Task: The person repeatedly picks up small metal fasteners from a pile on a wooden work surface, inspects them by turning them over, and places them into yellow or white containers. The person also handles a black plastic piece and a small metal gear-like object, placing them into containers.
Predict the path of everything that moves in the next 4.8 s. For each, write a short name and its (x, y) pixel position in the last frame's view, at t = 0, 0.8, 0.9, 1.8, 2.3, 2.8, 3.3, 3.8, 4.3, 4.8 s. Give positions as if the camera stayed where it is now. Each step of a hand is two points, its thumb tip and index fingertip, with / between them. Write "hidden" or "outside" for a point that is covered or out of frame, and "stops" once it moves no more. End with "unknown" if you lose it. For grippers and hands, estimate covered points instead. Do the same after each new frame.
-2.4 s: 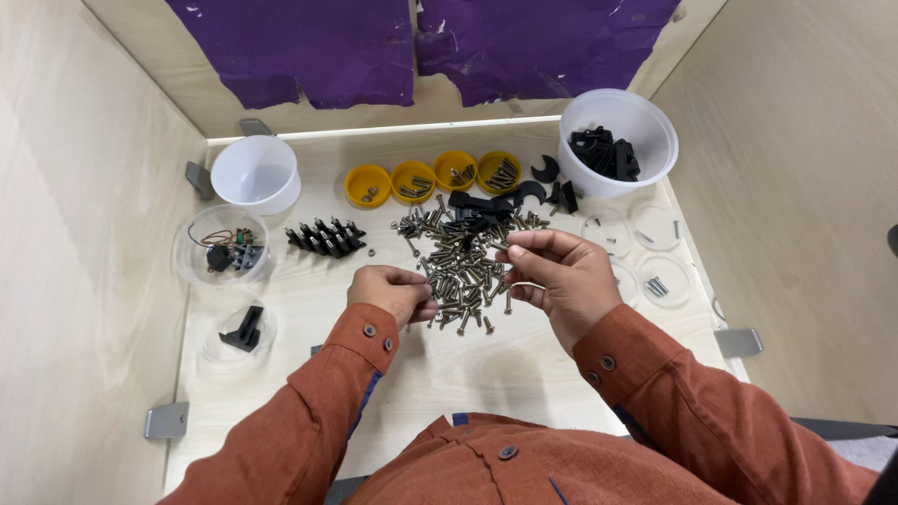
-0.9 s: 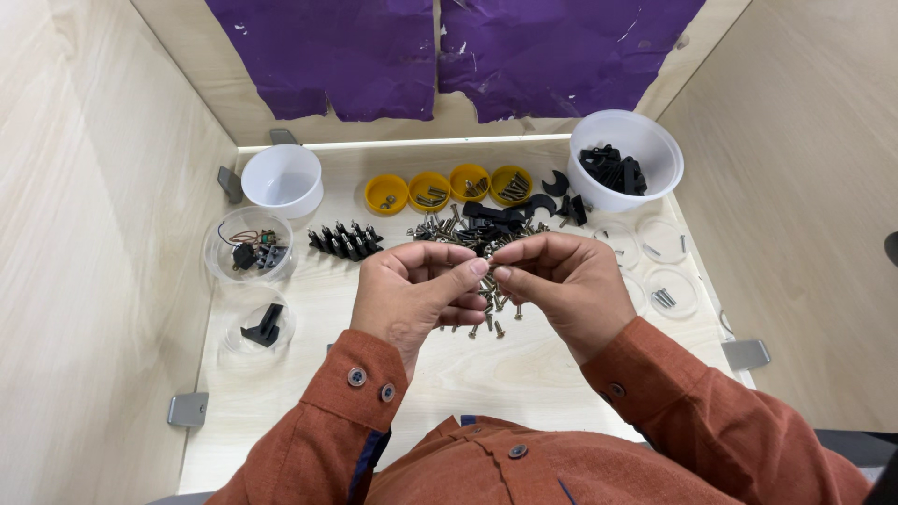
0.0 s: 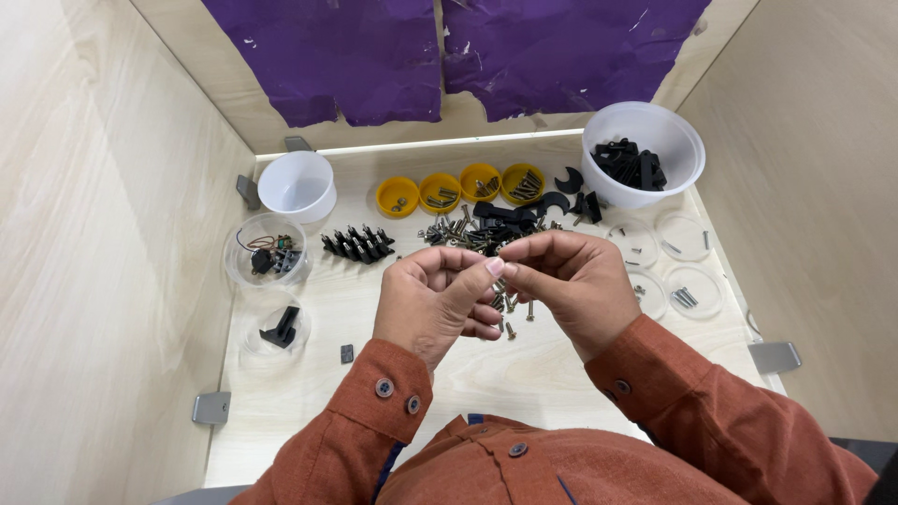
long metal bolt: (501, 267) (502, 263) (503, 265) (498, 280) (504, 278) (517, 276) (511, 272) (519, 267) (517, 261) (532, 254)
left hand: (495, 263)/(491, 266) (490, 263)/(496, 258) (495, 267)/(500, 260) (491, 290)/(495, 280) (495, 283)/(500, 274) (506, 276)/(513, 269) (499, 272)/(506, 266) (510, 267)/(515, 257) (506, 258)/(522, 249) (501, 251)/(525, 244)
right hand: (508, 270)/(503, 259) (514, 272)/(507, 258) (514, 274)/(507, 262) (515, 282)/(508, 271) (518, 282)/(512, 270) (531, 280)/(518, 271) (524, 279)/(514, 265) (525, 273)/(515, 261) (525, 273)/(516, 259) (540, 270)/(533, 256)

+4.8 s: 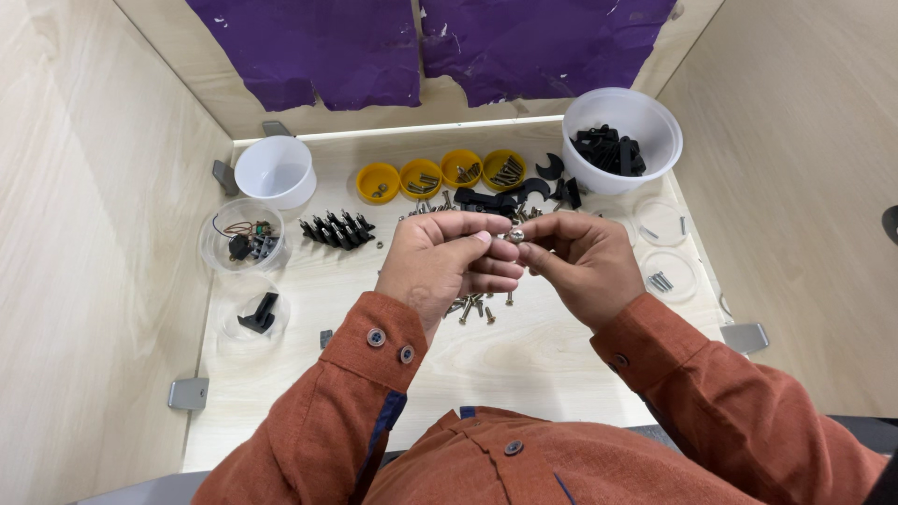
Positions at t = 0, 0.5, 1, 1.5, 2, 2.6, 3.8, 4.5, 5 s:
long metal bolt: (516, 236) (583, 262) (546, 208) (503, 169) (496, 155) (501, 152) (494, 157) hidden hidden
left hand: (485, 232)/(508, 226) (412, 265)/(421, 266) (412, 260)/(419, 261) (411, 246)/(419, 248) (417, 244)/(424, 247) (413, 244)/(421, 247) (408, 246)/(414, 248) (409, 303)/(399, 276) (418, 342)/(405, 301)
right hand: (524, 251)/(518, 238) (583, 273)/(585, 267) (550, 214)/(540, 211) (506, 178)/(509, 171) (502, 152)/(503, 145) (509, 153)/(510, 147) (499, 166)/(499, 156) (523, 290)/(525, 282) (531, 342)/(518, 297)

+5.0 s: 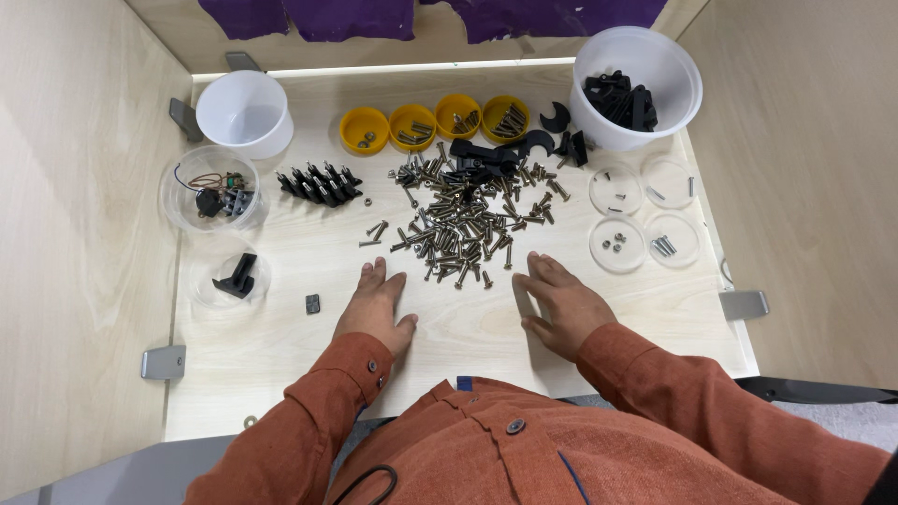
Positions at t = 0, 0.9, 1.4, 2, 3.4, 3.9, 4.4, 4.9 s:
long metal bolt: (380, 231) (374, 231) (386, 219) (468, 240) (472, 237) (466, 226) (498, 209) (494, 218)
left hand: (411, 318)/(398, 275) (375, 238)/(367, 236) (387, 227)/(384, 230) (466, 248)/(465, 249) (454, 226)/(471, 246) (480, 233)/(482, 215) (493, 225)/(506, 191) (479, 208)/(491, 211)
right hand: (528, 321)/(516, 274) (532, 312)/(526, 299) (532, 311)/(527, 296) (480, 241)/(471, 225) (462, 242)/(451, 230) (478, 238)/(468, 219) (504, 213)/(508, 197) (505, 226)/(492, 215)

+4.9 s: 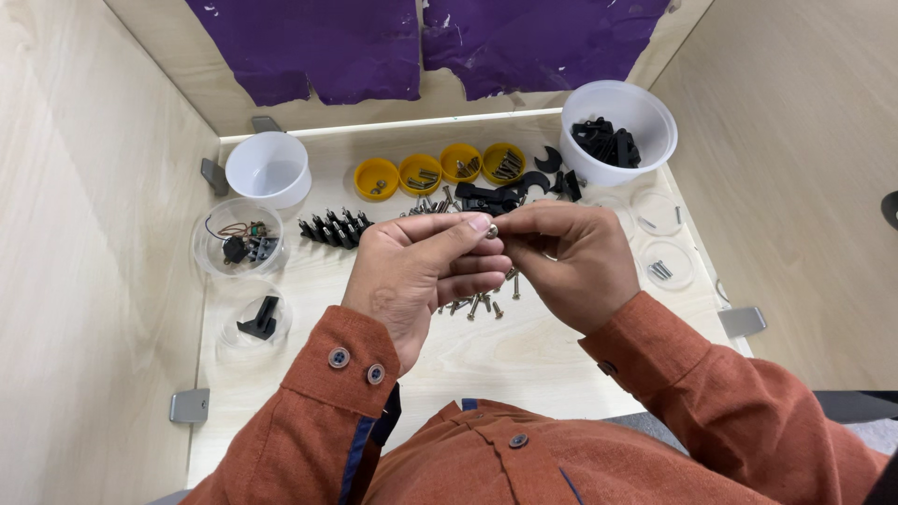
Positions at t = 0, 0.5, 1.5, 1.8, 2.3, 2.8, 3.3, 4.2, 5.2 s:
long metal bolt: (492, 231) (472, 237) (511, 148) (509, 152) hidden hidden hidden hidden hidden
small grey rectangular plate: (326, 335) (326, 335) (326, 335) (326, 335) (326, 335) (326, 335) (326, 335) (326, 335) (406, 294)
left hand: (478, 222)/(489, 226) (453, 230)/(461, 227) (424, 302)/(411, 290) (419, 314)/(411, 294) (418, 322)/(409, 300) (421, 337)/(410, 293) (447, 408)/(401, 297) (448, 345)/(413, 269) (415, 295)/(424, 280)
right hand: (502, 241)/(490, 231) (484, 248)/(476, 232) (518, 152)/(522, 146) (514, 155)/(517, 148) (521, 198)/(520, 190) (528, 294)/(532, 277) (513, 396)/(495, 336) (502, 359)/(476, 293) (451, 296)/(445, 288)

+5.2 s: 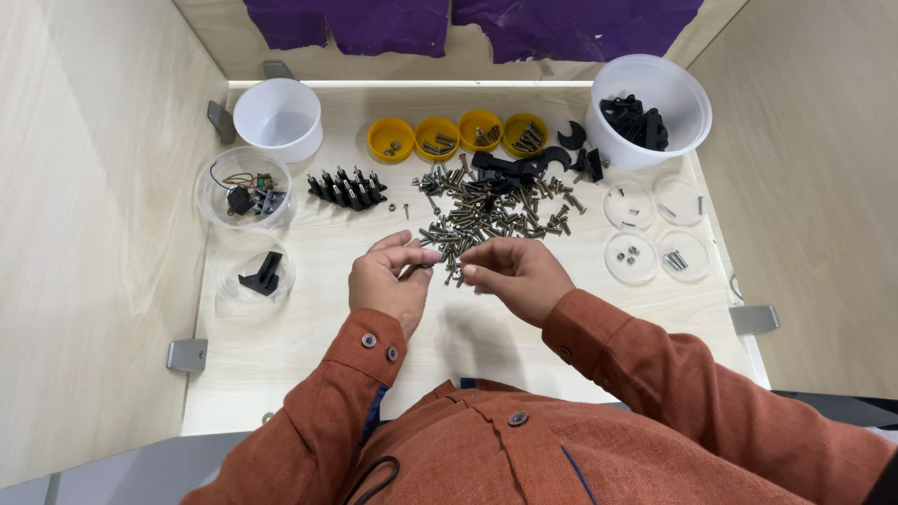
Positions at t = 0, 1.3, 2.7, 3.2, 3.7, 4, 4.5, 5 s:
small grey rectangular plate: (420, 267) (432, 278) (357, 284) stops
black plastic piece: (490, 182) (490, 182) (490, 182) (490, 182) (490, 182) (477, 180) (492, 192) (525, 211)
left hand: (429, 268)/(439, 253) (443, 283)/(446, 256) (351, 297)/(354, 278) (345, 281)/(349, 272) (427, 248)/(426, 243) (424, 238)/(419, 233) (431, 237)/(429, 239) (451, 256)/(450, 258)
right hand: (466, 272)/(460, 263) (455, 272)/(446, 268) (544, 277)/(536, 275) (535, 265)/(527, 263) (494, 208)/(494, 185) (481, 180)/(485, 168) (505, 192)/(506, 186) (526, 217)/(522, 208)

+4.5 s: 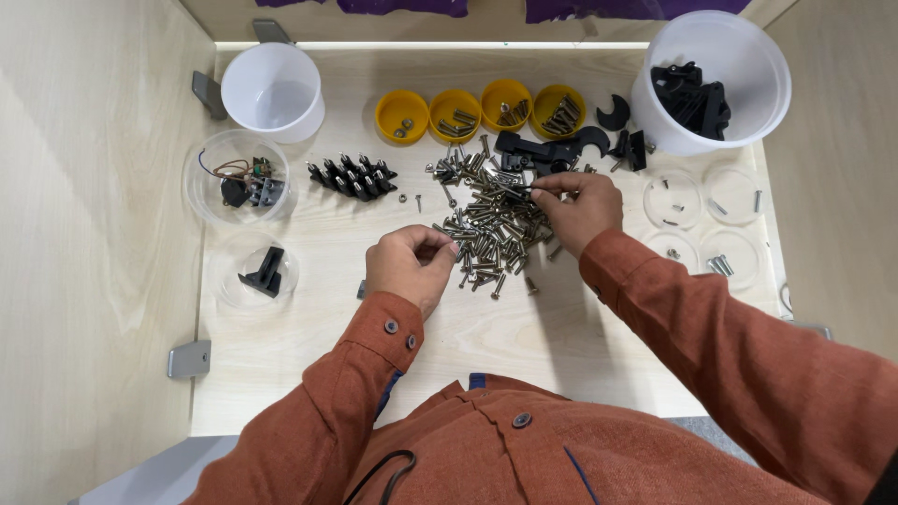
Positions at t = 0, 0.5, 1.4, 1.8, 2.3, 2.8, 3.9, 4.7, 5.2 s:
black plastic piece: (521, 189) (557, 215) (516, 262) (347, 262) (271, 262) (285, 270) stops
left hand: (453, 248)/(451, 248) (474, 272)/(473, 273) (497, 235)/(503, 244) (341, 268)/(337, 262) (261, 272)/(258, 271) (349, 259)/(345, 252) (484, 362)/(487, 310) (493, 348)/(486, 299) (499, 352)/(495, 303)
right hand: (535, 195)/(536, 187) (557, 224)/(553, 213) (538, 258)/(533, 255) (519, 273)/(509, 267) (534, 282)/(527, 284) (553, 308)/(551, 298) (559, 351)/(539, 292) (558, 263)/(553, 251) (553, 189)/(570, 160)

